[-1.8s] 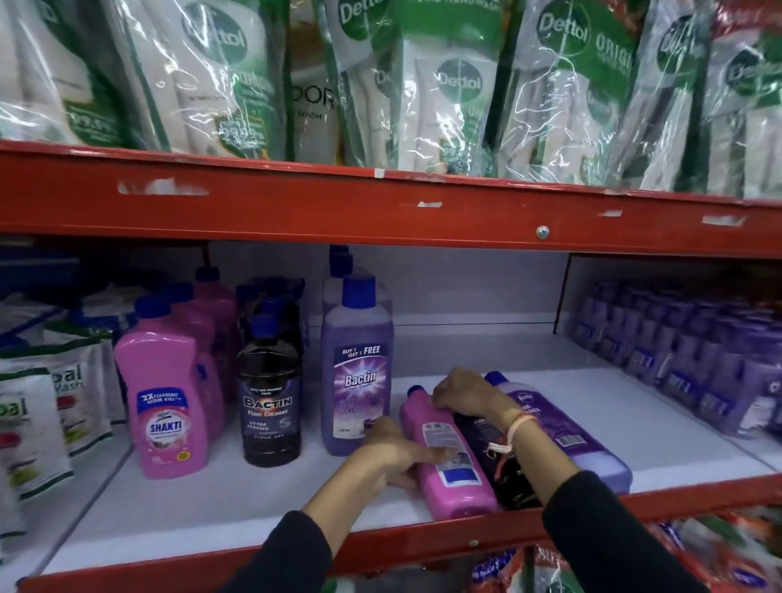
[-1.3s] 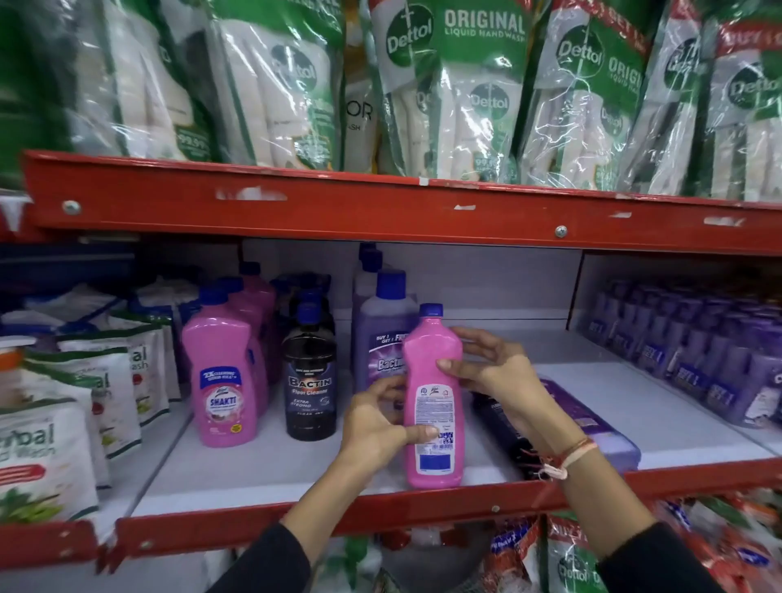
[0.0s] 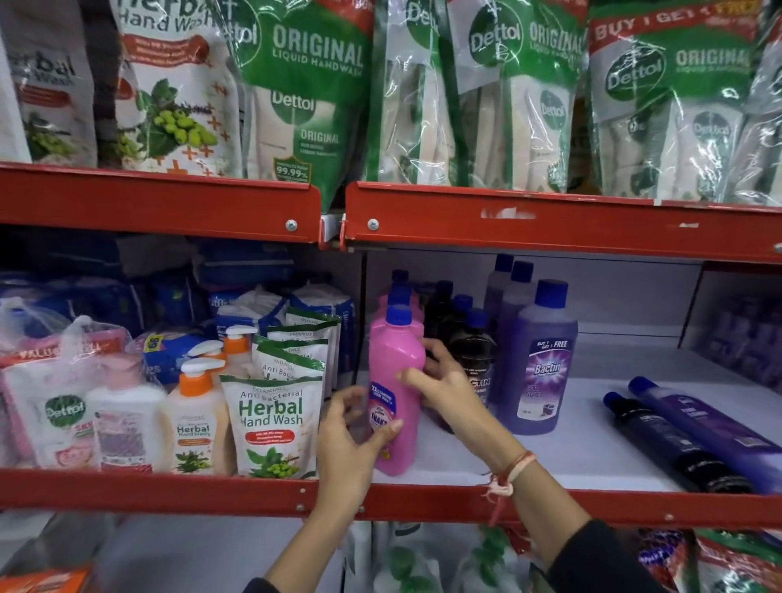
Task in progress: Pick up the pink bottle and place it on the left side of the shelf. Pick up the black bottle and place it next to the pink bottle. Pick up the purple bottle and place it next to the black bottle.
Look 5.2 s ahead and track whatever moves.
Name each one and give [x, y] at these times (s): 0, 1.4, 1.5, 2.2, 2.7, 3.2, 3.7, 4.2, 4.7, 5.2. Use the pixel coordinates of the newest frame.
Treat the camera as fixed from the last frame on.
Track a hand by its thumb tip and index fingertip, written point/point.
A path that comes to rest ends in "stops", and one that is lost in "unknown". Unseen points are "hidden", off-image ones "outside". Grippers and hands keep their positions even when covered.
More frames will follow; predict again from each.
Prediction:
black Bactin floor cleaner bottle: [672, 444] [668, 445] [676, 446] [572, 401] [489, 397] [486, 404] [480, 397] stops
purple Bactin floor cleaner bottle: [715, 432] [715, 432] [715, 432] [715, 432] [715, 432] [715, 432] [715, 432] [726, 445] [680, 442] [621, 379]
left hand: [402, 426]/[374, 392] [656, 446]/[654, 448] [690, 438]/[647, 442] [567, 432]/[541, 379] [482, 419]/[466, 383] [491, 446]/[462, 373] [476, 438]/[458, 370] [645, 424]/[633, 392] [721, 423]/[683, 419] [663, 406]/[612, 351]
right hand: [392, 376]/[402, 347] [680, 425]/[667, 410] [683, 429]/[667, 416] [585, 416]/[594, 373] [501, 411]/[511, 369] [485, 410]/[482, 385] [489, 411]/[502, 361] [684, 411]/[672, 394] [704, 412]/[712, 438] [667, 381]/[678, 349]

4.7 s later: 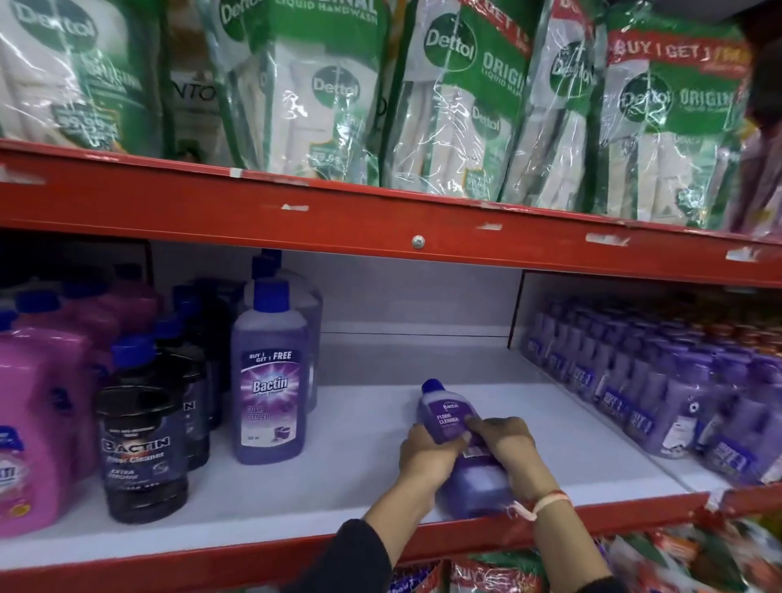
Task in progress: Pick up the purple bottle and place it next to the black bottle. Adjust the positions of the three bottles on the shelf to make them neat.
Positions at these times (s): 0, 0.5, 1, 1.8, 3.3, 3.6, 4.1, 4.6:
pink Shakti cleaner bottle: [21, 430] [21, 430] [21, 430] [21, 430] outside outside stops
black Bactin floor cleaner bottle: [141, 435] [141, 435] [141, 435] [141, 435] [141, 435] [141, 435] [141, 434] [110, 462]
purple Bactin floor cleaner bottle: [462, 450] [363, 392] [278, 409] [270, 407] [254, 411] stops
left hand: [466, 434]/[443, 430] [360, 428]/[312, 365] [247, 427]/[227, 385] [263, 451]/[200, 383] outside outside [98, 470]/[53, 389] [58, 507]/outside
right hand: [460, 421]/[471, 448] [361, 399]/[391, 360] [275, 420]/[305, 385] [267, 433]/[294, 386] outside outside/[7, 432] [118, 460]/[159, 385] [81, 515]/[135, 420]

